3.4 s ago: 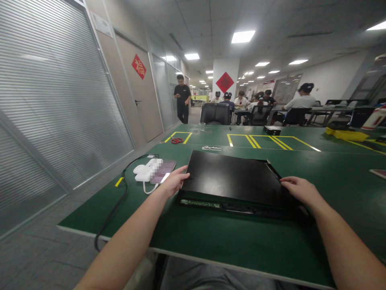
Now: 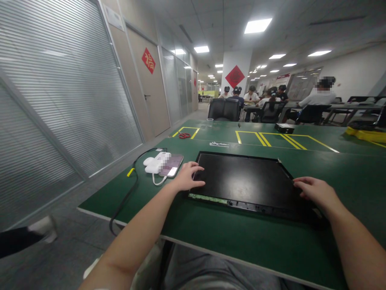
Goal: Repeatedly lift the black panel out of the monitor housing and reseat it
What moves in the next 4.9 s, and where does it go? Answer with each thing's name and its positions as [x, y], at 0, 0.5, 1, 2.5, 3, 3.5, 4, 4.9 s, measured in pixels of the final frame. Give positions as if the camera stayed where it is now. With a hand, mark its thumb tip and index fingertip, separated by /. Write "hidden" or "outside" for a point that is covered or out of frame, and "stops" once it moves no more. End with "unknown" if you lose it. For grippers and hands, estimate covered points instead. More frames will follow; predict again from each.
left hand: [203, 185]/[204, 172] [203, 195]/[204, 189] [201, 195]/[205, 190] [191, 174]/[194, 174] [196, 167]/[195, 162] [196, 165]/[194, 160] [199, 164]/[194, 159] [203, 171]/[202, 163]

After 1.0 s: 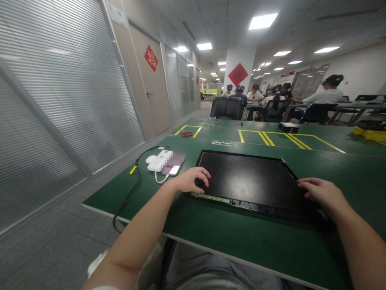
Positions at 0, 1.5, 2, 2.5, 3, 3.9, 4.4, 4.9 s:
flat black display panel: [248, 178] [247, 177] [247, 174] [248, 173] [246, 173] [248, 171] [249, 167] [252, 162]
left hand: [204, 194]/[208, 189] [193, 172]/[196, 172] [198, 166]/[197, 161] [199, 163]/[197, 159] [202, 163]/[197, 158] [206, 170]/[205, 161] [207, 168]/[206, 156] [201, 162]/[202, 151]
right hand: [299, 183]/[297, 185] [300, 184]/[297, 185] [302, 184]/[300, 186] [303, 182]/[300, 185] [302, 183]/[300, 185] [301, 183]/[299, 185] [302, 182]/[302, 181] [311, 173]/[299, 173]

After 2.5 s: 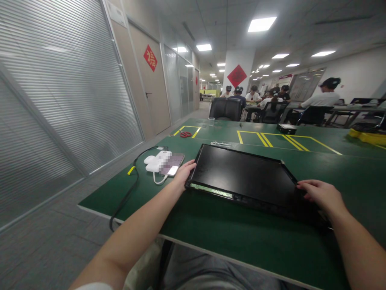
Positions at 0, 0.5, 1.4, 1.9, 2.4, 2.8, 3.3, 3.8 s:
flat black display panel: [246, 174] [245, 174] [246, 173] [248, 168] [251, 163] [263, 164] [303, 160] [334, 169]
left hand: [198, 164]/[196, 160] [200, 163]/[196, 159] [204, 171]/[204, 162] [206, 169]/[205, 157] [200, 163]/[201, 152] [201, 161]/[204, 157] [208, 179]/[208, 168] [210, 186]/[210, 175]
right hand: [300, 183]/[298, 186] [299, 184]/[297, 186] [298, 184]/[297, 186] [300, 183]/[299, 182] [308, 174]/[296, 174] [325, 175]/[314, 169] [338, 178]/[350, 176] [347, 183]/[374, 186]

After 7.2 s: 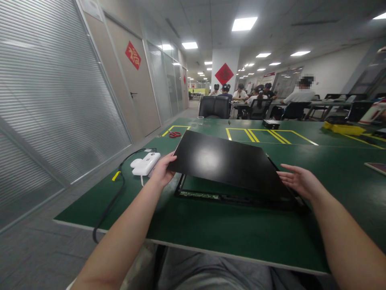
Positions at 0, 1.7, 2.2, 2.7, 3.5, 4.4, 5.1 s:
flat black display panel: [228, 163] [235, 172] [235, 172] [235, 171] [235, 171] [236, 174] [236, 174]
left hand: [177, 158]/[181, 150] [190, 171]/[192, 164] [191, 171]/[191, 163] [191, 172]/[192, 163] [191, 172]/[192, 164] [190, 177]/[190, 175] [188, 174]/[189, 167]
right hand: [284, 169]/[279, 165] [279, 172]/[280, 172] [278, 174]/[278, 173] stops

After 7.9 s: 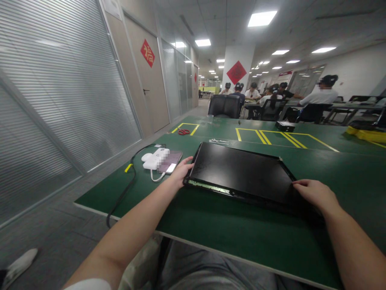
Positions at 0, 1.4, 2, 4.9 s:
flat black display panel: [245, 171] [244, 163] [259, 160] [318, 161]
left hand: [198, 165]/[193, 157] [203, 165]/[203, 151] [198, 162]/[201, 154] [202, 178]/[205, 171]
right hand: [295, 185]/[292, 186] [293, 176]/[294, 181] [320, 171]/[311, 167] [336, 177]/[343, 174]

